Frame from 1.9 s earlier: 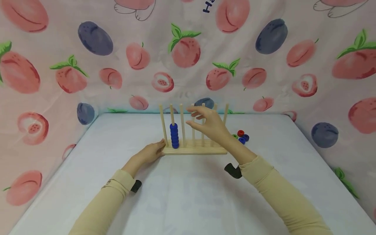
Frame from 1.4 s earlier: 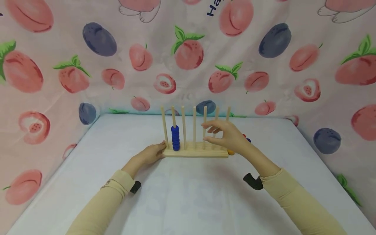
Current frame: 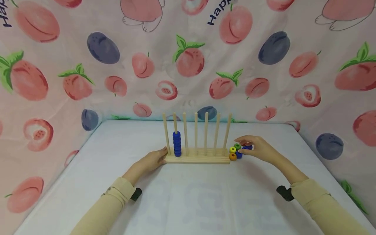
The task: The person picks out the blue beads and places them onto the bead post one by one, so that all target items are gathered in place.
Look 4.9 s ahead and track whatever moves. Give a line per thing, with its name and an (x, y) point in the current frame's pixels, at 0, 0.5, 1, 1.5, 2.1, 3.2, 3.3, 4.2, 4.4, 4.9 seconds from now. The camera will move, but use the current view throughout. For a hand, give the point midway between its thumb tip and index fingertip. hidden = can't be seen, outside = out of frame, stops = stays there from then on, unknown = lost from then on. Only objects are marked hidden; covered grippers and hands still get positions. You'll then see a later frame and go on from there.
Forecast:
right hand: (238, 146) (246, 149) (247, 148) (247, 149) (246, 150) (247, 153) stops

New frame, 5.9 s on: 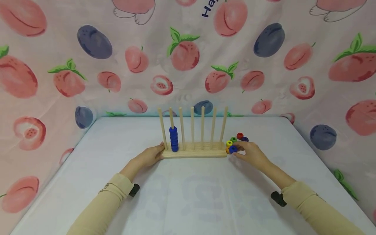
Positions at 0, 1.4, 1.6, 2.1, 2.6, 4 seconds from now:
blue bead: (233, 149) (211, 147) (209, 148) (203, 147) (197, 147) (179, 132)
right hand: (234, 150) (211, 148) (209, 148) (203, 148) (197, 146) (180, 133)

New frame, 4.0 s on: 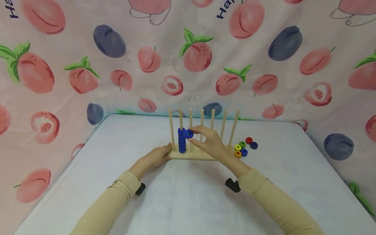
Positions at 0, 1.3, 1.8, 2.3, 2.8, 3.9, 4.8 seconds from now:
blue bead: (189, 134) (184, 114) (183, 109) (181, 105) (181, 107) (182, 125) (182, 125)
right hand: (190, 134) (184, 114) (183, 111) (182, 105) (180, 107) (181, 108) (183, 114)

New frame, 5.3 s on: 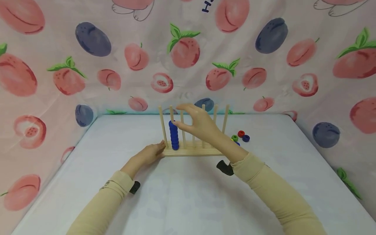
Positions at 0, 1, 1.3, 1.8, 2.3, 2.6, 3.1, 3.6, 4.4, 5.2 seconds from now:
right hand: (176, 116) (200, 137) (203, 143) (212, 149) (225, 152) (232, 149) (236, 145) stops

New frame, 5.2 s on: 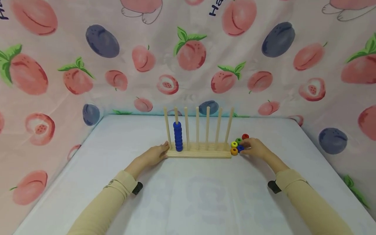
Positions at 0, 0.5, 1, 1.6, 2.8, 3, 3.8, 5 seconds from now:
blue bead: (240, 149) (240, 150) (241, 150) (242, 149) (235, 148) (233, 149) (225, 148) (206, 143)
right hand: (241, 149) (240, 151) (240, 150) (241, 149) (236, 149) (233, 150) (224, 149) (206, 143)

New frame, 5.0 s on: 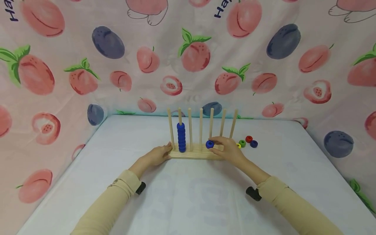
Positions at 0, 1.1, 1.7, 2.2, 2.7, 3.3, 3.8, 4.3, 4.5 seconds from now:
blue bead: (210, 144) (193, 142) (188, 133) (186, 128) (183, 120) (180, 110) (180, 107) stops
right hand: (210, 145) (193, 143) (189, 134) (186, 128) (184, 120) (180, 111) (180, 107) stops

